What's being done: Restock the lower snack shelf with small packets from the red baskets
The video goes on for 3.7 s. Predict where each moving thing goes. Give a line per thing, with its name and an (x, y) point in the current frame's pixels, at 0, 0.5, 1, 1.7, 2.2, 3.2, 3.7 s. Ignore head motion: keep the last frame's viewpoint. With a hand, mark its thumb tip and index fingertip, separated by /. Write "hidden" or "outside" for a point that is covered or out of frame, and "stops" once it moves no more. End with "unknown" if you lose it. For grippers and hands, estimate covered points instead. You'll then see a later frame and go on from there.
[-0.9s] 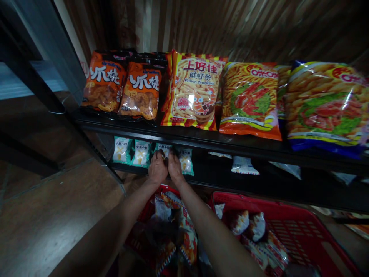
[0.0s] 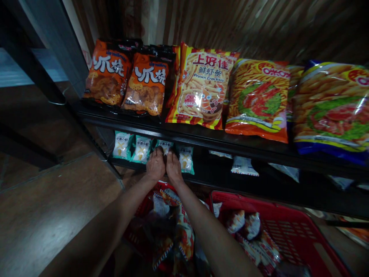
left hand: (162, 155)/(162, 149) (162, 155)/(161, 148) (173, 162)/(175, 153) (182, 166)/(182, 156) (180, 167)/(180, 156) (177, 189)/(183, 187) (162, 162)/(164, 152)
right hand: (171, 152)/(166, 150) (170, 151)/(166, 150) (197, 157)/(198, 152) (194, 154)/(189, 153) (194, 155)/(191, 153) (197, 171)/(194, 165) (175, 160)/(174, 154)

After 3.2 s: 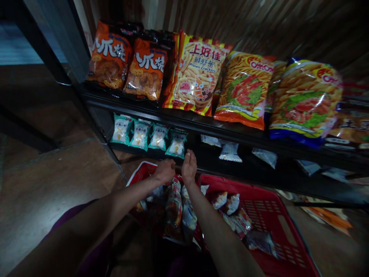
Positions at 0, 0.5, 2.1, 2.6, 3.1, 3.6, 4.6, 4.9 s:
left hand: (171, 169)/(177, 168) (159, 146)/(160, 138) (159, 142)/(159, 134) (159, 132)/(159, 129) stops
right hand: (189, 154)/(187, 151) (171, 144)/(169, 140) unknown

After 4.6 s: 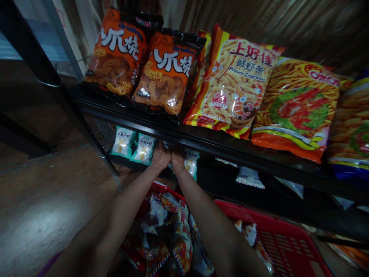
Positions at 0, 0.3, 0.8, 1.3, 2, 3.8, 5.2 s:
small teal and white snack packet: (167, 147) (168, 147) (168, 149) (167, 154) stops
left hand: (169, 147)/(168, 145) (169, 148)/(167, 143) (167, 149)/(166, 143) (163, 144)/(164, 143) (175, 193)/(178, 190) (138, 251)/(145, 236) (144, 214)/(147, 212)

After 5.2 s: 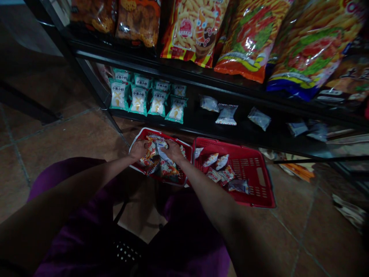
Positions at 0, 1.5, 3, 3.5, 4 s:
left hand: (146, 145)/(149, 145) (145, 150)/(147, 144) (155, 157)/(163, 151) (156, 157)/(158, 147) (152, 153)/(158, 145)
right hand: (162, 148)/(163, 141) (168, 162)/(167, 155) (168, 176)/(164, 170) (171, 169)/(167, 166) (175, 166)/(173, 164)

